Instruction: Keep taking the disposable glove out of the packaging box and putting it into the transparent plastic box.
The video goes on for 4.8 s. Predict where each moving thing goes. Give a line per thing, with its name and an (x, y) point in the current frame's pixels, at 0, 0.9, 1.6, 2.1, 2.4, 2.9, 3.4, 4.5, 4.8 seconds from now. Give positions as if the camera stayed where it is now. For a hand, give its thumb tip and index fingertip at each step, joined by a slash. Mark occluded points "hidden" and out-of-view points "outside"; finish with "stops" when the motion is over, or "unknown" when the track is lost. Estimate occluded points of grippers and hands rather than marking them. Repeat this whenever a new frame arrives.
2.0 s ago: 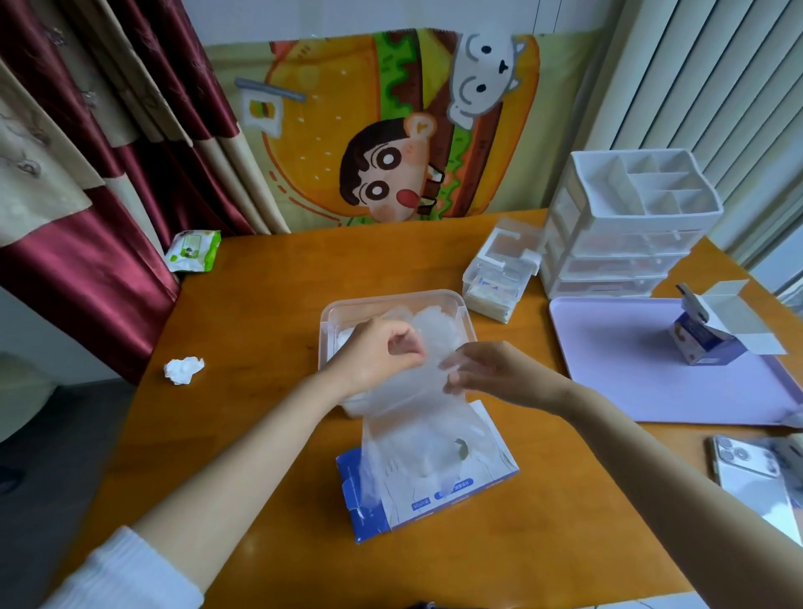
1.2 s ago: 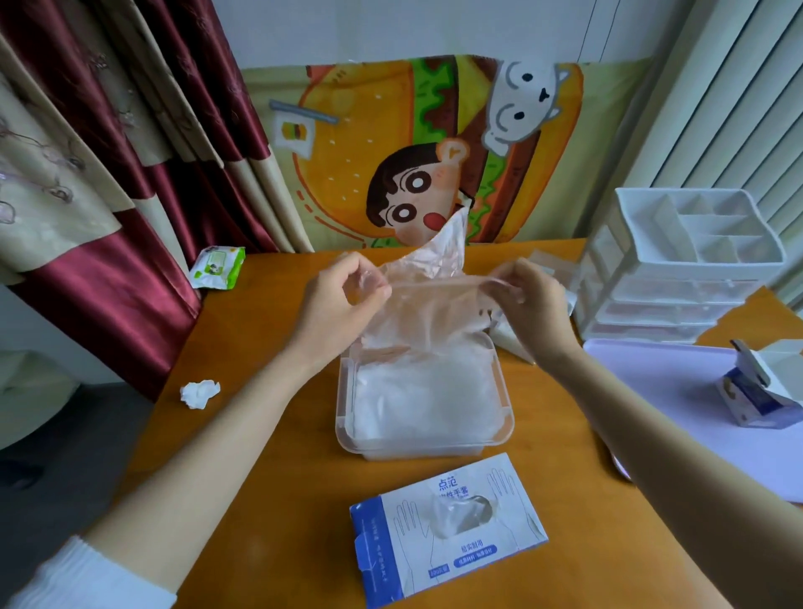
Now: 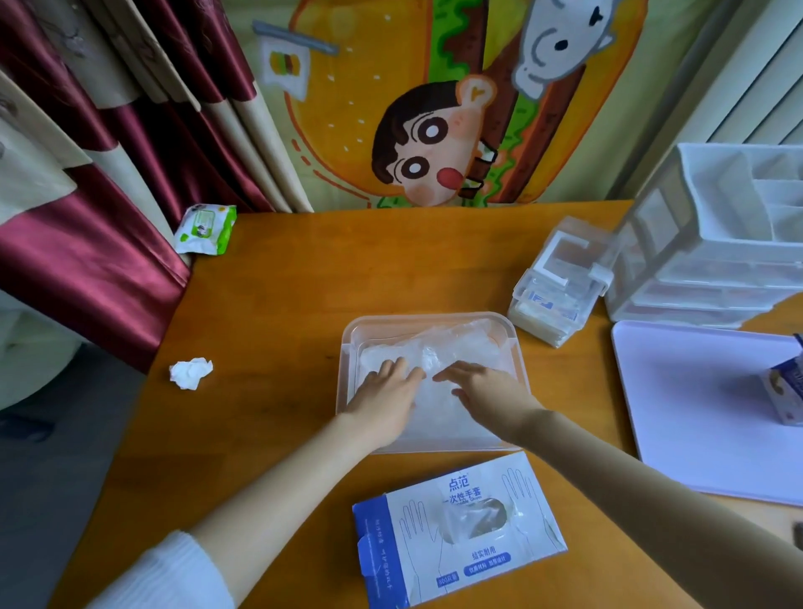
clear disposable glove: (434, 370) (427, 380) (435, 398) (435, 398) (435, 398) hidden hidden hidden hidden
clear disposable glove: (472, 519) (472, 519) (464, 515) (478, 483) (505, 451) (497, 456) (474, 456) (443, 409) (437, 396)
blue and white glove packaging box: (458, 530) (458, 530) (447, 534) (454, 524) (455, 521) (453, 510) stops
left hand: (408, 394)/(425, 363) (382, 400)/(402, 368) (437, 497)/(450, 469) (429, 578)/(435, 472) (428, 576)/(433, 469) (475, 458)/(461, 379) (472, 408)/(466, 407) (442, 370)/(440, 373) (410, 345)/(408, 348)
right hand: (453, 384)/(429, 367) (448, 389)/(439, 370) (477, 519)/(470, 484) (511, 457)/(502, 474) (548, 414)/(535, 435) (519, 421)/(517, 456) (479, 482)/(494, 401) (468, 432)/(501, 361) (451, 389)/(456, 387)

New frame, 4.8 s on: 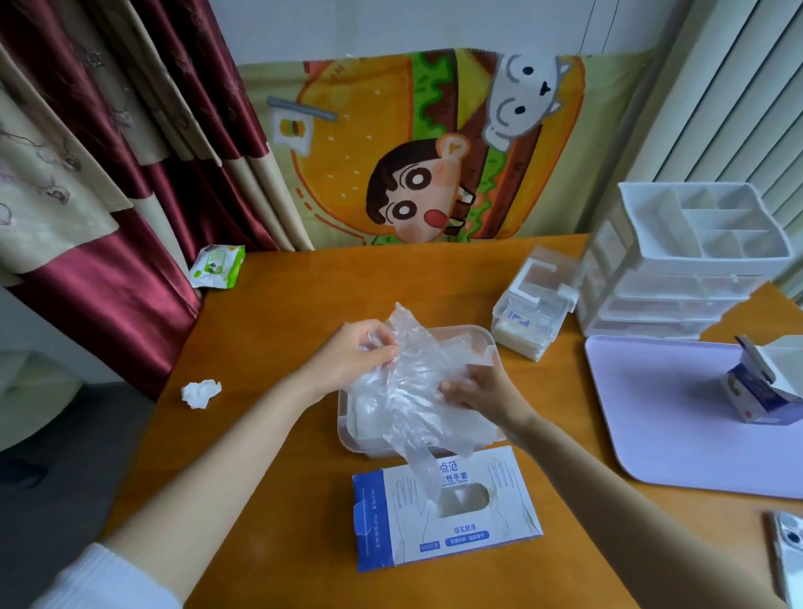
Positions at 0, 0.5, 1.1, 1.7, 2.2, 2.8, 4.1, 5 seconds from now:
clear disposable glove: (424, 392) (424, 270) (413, 378) (420, 392) (419, 397) (424, 389) stops
left hand: (399, 346)/(398, 349) (358, 299)/(354, 302) (359, 378)/(377, 383) (389, 417)/(409, 397) (377, 416)/(409, 397) (426, 415)/(450, 402) (423, 539)/(429, 470) (490, 490)/(476, 459)
right hand: (437, 388)/(442, 388) (479, 300)/(474, 294) (474, 393)/(436, 395) (442, 416)/(425, 379) (443, 420)/(424, 379) (458, 450)/(455, 453) (499, 448)/(493, 450) (494, 461)/(491, 475)

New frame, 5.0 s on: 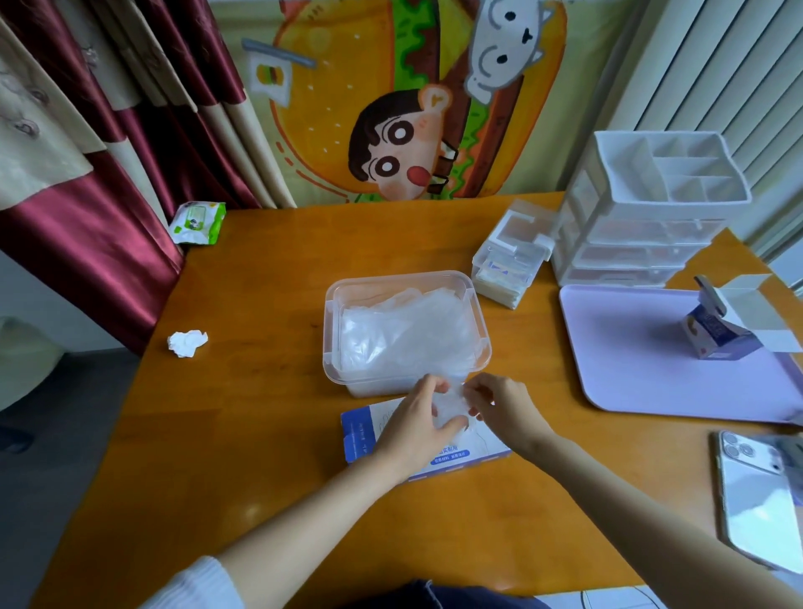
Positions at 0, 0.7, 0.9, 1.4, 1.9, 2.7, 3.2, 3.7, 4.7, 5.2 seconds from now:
clear disposable glove: (452, 402) (448, 399) (457, 396) (498, 327) (462, 353) (454, 335) (434, 317) (409, 234) (402, 320) (403, 333)
left hand: (465, 411)/(453, 386) (450, 412)/(436, 421) (440, 429)/(429, 426) (430, 445)/(424, 424) (470, 337)/(465, 323) (415, 328)/(391, 279) (409, 278)/(408, 277) (370, 290)/(371, 287) (390, 338)/(397, 298) (359, 354)/(392, 324)
right hand: (470, 389)/(467, 401) (472, 387)/(463, 408) (493, 372)/(480, 390) (548, 293)/(529, 304) (477, 314)/(468, 335) (478, 313)/(473, 333) (470, 310)/(467, 306) (456, 283)/(442, 282) (404, 334)/(393, 309) (427, 355)/(413, 317)

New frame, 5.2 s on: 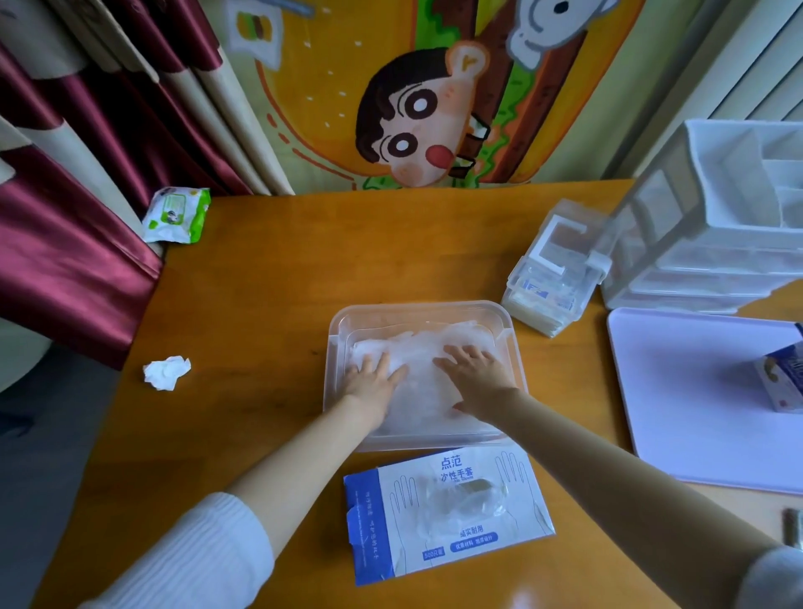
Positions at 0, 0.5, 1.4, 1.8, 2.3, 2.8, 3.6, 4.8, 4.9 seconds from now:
clear disposable glove: (422, 377) (420, 379) (427, 411) (427, 411) hidden hidden hidden hidden hidden
clear disposable glove: (463, 504) (463, 504) (460, 483) (521, 432) (482, 467) (499, 487) (493, 503) (462, 452) (470, 447)
left hand: (368, 396)/(407, 356) (370, 389)/(396, 360) (445, 548)/(440, 459) (440, 543)/(443, 471) (479, 452)/(474, 443) (485, 447)/(473, 447) (467, 454)/(472, 442) (424, 393)/(435, 387) (435, 401)/(439, 384)
right hand: (448, 399)/(432, 349) (448, 388)/(434, 356) (490, 469)/(493, 470) (564, 417)/(555, 421) (508, 460)/(514, 468) (486, 470)/(492, 447) (494, 440)/(482, 438) (496, 441)/(507, 451) (498, 443)/(508, 455)

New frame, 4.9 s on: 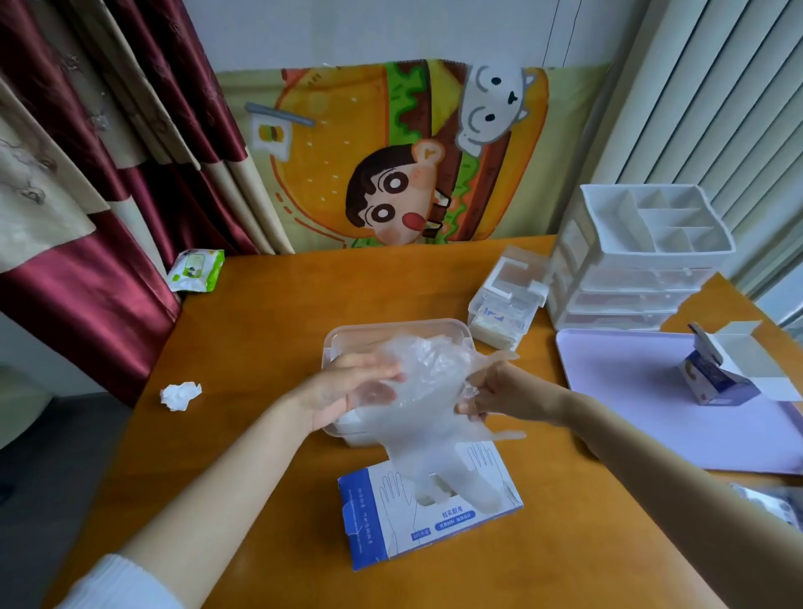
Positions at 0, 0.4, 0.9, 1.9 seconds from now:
clear disposable glove: (433, 408) (423, 379) (397, 301) (401, 387)
left hand: (403, 368)/(408, 362) (413, 337)/(411, 342) (359, 315)/(353, 323) (367, 412)/(388, 376)
right hand: (453, 404)/(462, 413) (455, 369)/(462, 376) (450, 303)/(452, 308) (415, 397)/(409, 364)

